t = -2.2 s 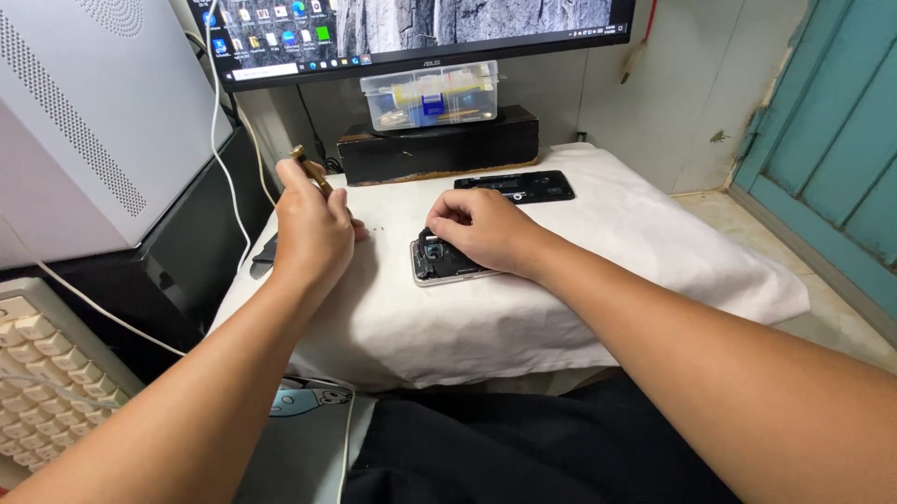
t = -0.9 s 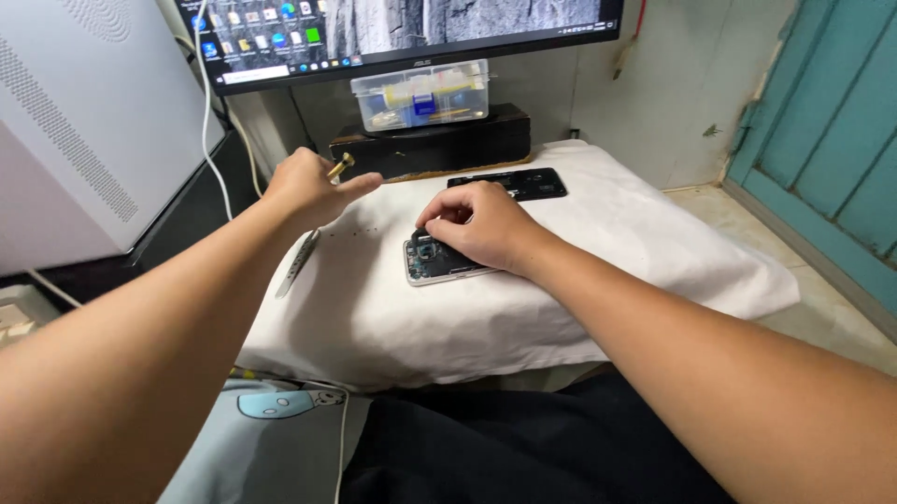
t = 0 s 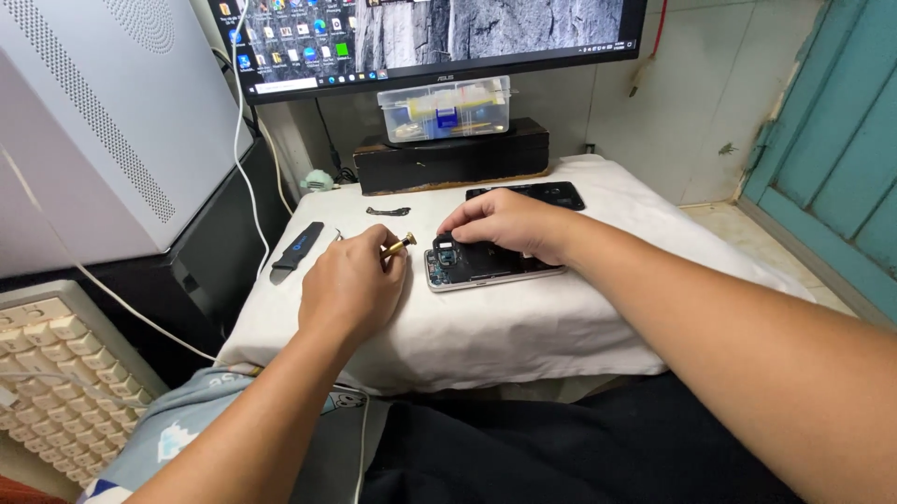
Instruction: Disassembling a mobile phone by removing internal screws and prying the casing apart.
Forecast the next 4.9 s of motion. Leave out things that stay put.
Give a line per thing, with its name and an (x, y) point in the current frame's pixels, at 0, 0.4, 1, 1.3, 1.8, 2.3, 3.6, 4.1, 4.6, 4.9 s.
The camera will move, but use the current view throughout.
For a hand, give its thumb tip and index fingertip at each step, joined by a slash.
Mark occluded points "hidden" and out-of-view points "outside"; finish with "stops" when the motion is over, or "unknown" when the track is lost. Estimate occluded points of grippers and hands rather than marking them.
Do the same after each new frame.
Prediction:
gold precision screwdriver: (394, 248) (398, 249) (402, 252) (388, 232) (321, 209) (405, 225) (451, 203) (441, 213) (423, 222) (424, 219)
left hand: (394, 255)/(390, 259) (410, 254)/(412, 245) (423, 261)/(420, 254) (393, 241)/(402, 254) (337, 201)/(368, 212) (433, 234)/(376, 188) (461, 238)/(452, 158) (454, 241)/(438, 160) (444, 240)/(402, 174) (444, 239)/(403, 173)
right hand: (450, 239)/(434, 235) (452, 232)/(437, 228) (455, 230)/(442, 225) (454, 246)/(450, 226) (488, 244)/(479, 214) stops

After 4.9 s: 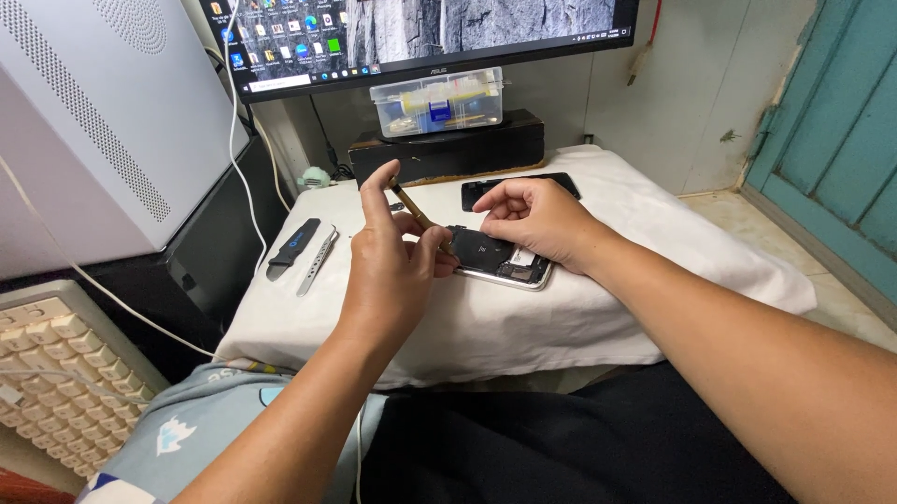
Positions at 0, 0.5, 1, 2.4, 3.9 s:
gold precision screwdriver: (416, 213) (424, 209) (443, 200) (438, 206) (447, 203)
left hand: (437, 232)/(394, 168) (444, 234)/(413, 161) (457, 233)/(445, 153) (452, 237)/(436, 157) (458, 226)/(449, 157)

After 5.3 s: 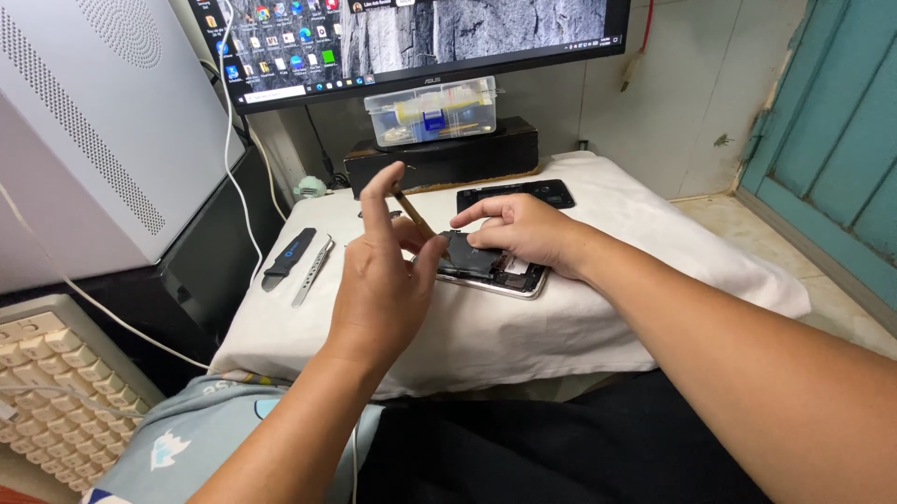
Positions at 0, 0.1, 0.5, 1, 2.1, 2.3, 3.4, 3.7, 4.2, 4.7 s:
opened silver smartphone: (484, 269) (482, 268) (478, 269) (478, 269) (478, 269) (476, 264) (490, 205) (488, 212) (487, 213) (482, 217)
gold precision screwdriver: (418, 220) (414, 220) (317, 198) (307, 188) (302, 202) (308, 200) (331, 216) (328, 214) (323, 239) (316, 255)
black inner cover plate: (472, 255) (470, 253) (466, 240) (476, 223) (354, 218) stops
phone battery: hidden hidden hidden (492, 260) (492, 260) (489, 258) (497, 208) (496, 216) (495, 220) (488, 223)
left hand: (437, 244)/(401, 168) (433, 239)/(390, 165) (346, 211)/(306, 176) (325, 199)/(310, 190) (309, 209)/(313, 205) (309, 211)/(319, 209) (328, 248)/(323, 225) (321, 246)/(319, 220) (312, 258)/(309, 246) (438, 202)/(433, 183)
right hand: (470, 245)/(451, 227) (470, 246)/(451, 229) (478, 230)/(461, 204) (487, 215)/(476, 191) (448, 224)/(446, 208) (476, 304)/(484, 238) (476, 179)/(470, 188) (503, 177)/(463, 184) (502, 165)/(454, 182) (485, 168)/(440, 189)

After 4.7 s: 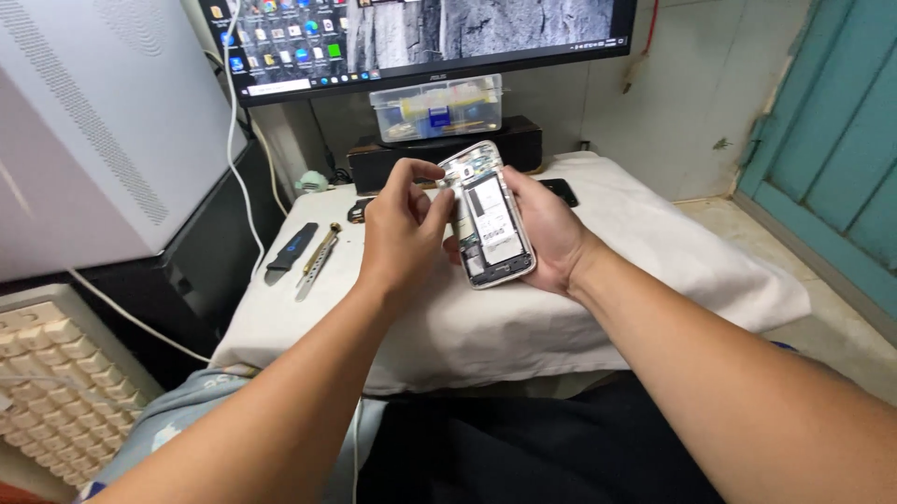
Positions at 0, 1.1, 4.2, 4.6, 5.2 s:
opened silver smartphone: (486, 214) (496, 226) (497, 258) (497, 258) (478, 247)
black pry tool: (290, 251) (290, 251) (290, 251) (290, 251) (297, 165)
phone battery: (493, 220) (497, 225) (505, 252) (505, 252) (497, 247)
left hand: (444, 197)/(439, 178) (445, 205)/(443, 198) (413, 237)/(419, 234) (285, 221)/(287, 214) (329, 193)/(313, 181)
right hand: (493, 164)/(446, 185) (475, 164)/(441, 205) unknown

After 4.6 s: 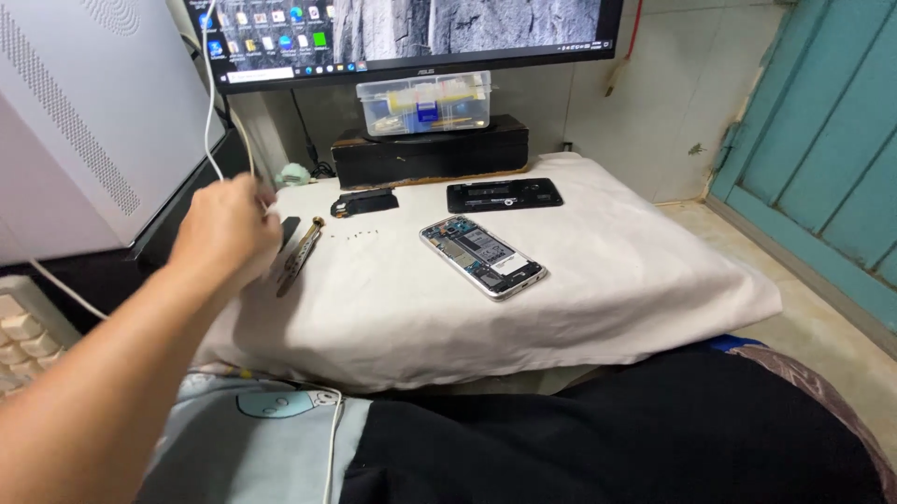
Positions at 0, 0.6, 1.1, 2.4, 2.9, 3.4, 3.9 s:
opened silver smartphone: (484, 256) (465, 244) (470, 232) (482, 223) (501, 213) (504, 209) (512, 204)
black pry tool: (286, 231) (299, 157) (353, 205) (387, 205) (446, 221) (462, 213) (488, 224)
phone battery: (492, 251) (484, 244) (477, 239) (489, 230) (503, 215) (506, 212) (499, 201)
left hand: (268, 216)/(270, 208) (315, 188)/(298, 175) (373, 208)/(348, 194) (413, 207)/(395, 196) (465, 230)/(453, 212) (482, 227)/(472, 211) (486, 239)/(489, 222)

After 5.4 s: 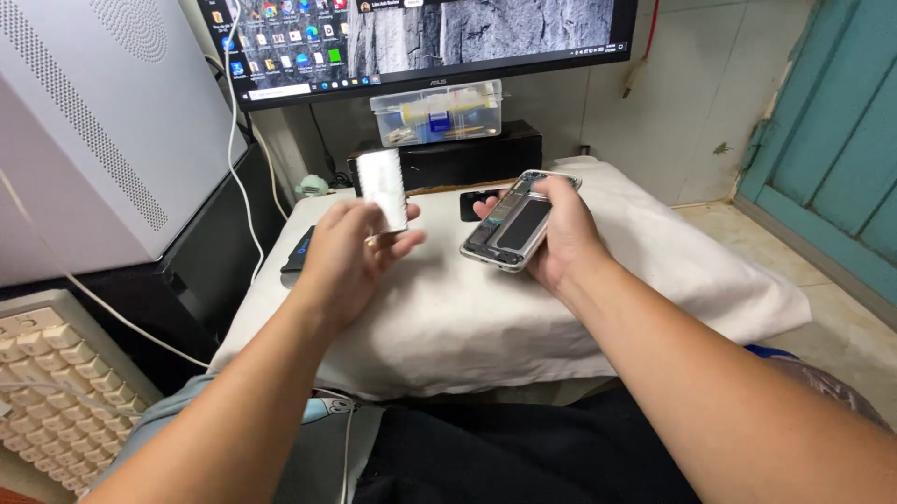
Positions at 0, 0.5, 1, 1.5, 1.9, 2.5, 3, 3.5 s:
opened silver smartphone: (519, 220) (487, 244) (475, 244) (463, 254) (453, 251) (425, 196) (472, 204) (472, 204)
phone battery: (381, 192) (406, 201) (432, 211) (436, 219) (422, 221) (401, 189) (455, 194) (455, 194)
black phone back cover: (478, 204) (478, 204) (478, 204) (478, 204) (497, 208) (499, 263) (524, 255) (495, 264)
left hand: (385, 214)/(392, 206) (353, 174)/(390, 220) (442, 236)/(434, 218) (456, 237)/(432, 234) (451, 237)/(432, 246) (429, 185)/(408, 205) (434, 201)/(441, 208) (410, 244)/(426, 247)
right hand: (532, 179)/(512, 187) (478, 217)/(497, 182) (469, 212)/(473, 177) (454, 204)/(470, 163) (484, 220)/(512, 180) (494, 262)/(497, 240) (499, 277)/(499, 235) (492, 286)/(491, 235)

